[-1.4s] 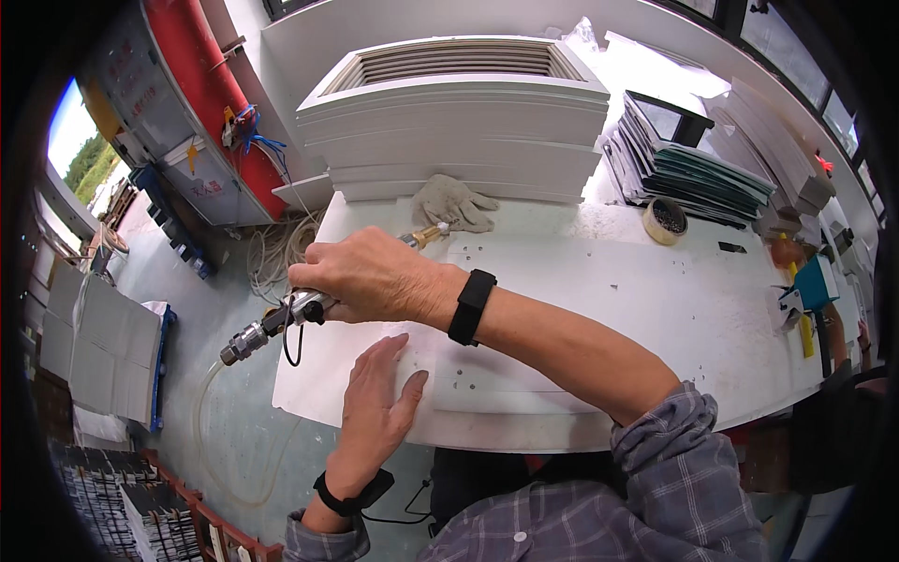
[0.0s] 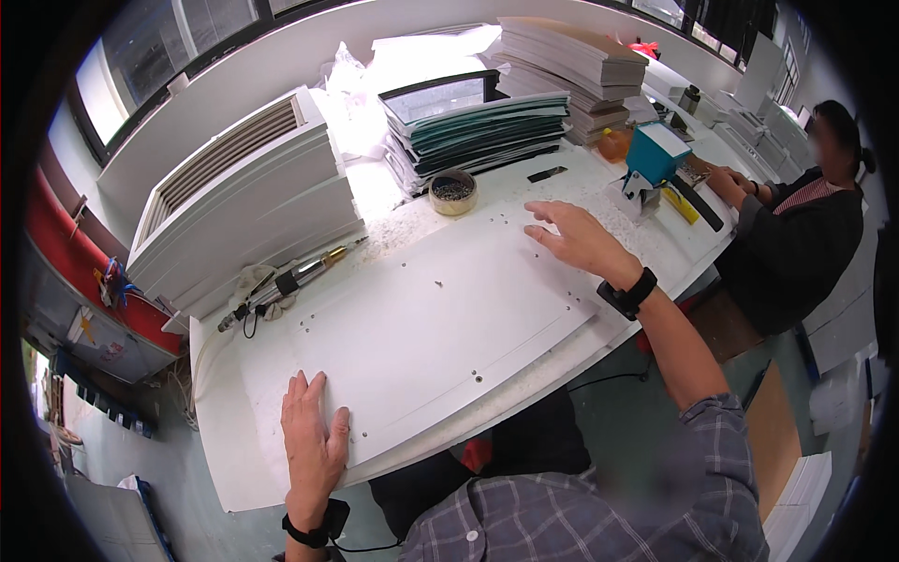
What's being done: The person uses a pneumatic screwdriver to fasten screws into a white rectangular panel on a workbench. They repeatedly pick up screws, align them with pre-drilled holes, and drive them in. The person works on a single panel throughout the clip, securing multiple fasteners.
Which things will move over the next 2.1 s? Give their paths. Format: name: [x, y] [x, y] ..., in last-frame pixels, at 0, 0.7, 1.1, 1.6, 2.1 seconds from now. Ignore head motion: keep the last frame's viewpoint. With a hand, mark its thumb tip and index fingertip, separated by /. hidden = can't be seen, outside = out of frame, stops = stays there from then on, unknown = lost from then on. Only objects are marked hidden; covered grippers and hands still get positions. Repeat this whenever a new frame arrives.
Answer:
small metal screw: [438, 284] [438, 284] [429, 243] [418, 194] hidden
left hand: [342, 414]/[319, 379] [426, 296]/[427, 275] [436, 292]/[432, 288] [417, 195]/[413, 193] [354, 345]/[335, 306]
right hand: [531, 230]/[529, 209] [572, 308]/[573, 278] [574, 309]/[575, 279] [575, 308]/[577, 281] [583, 327]/[587, 296]

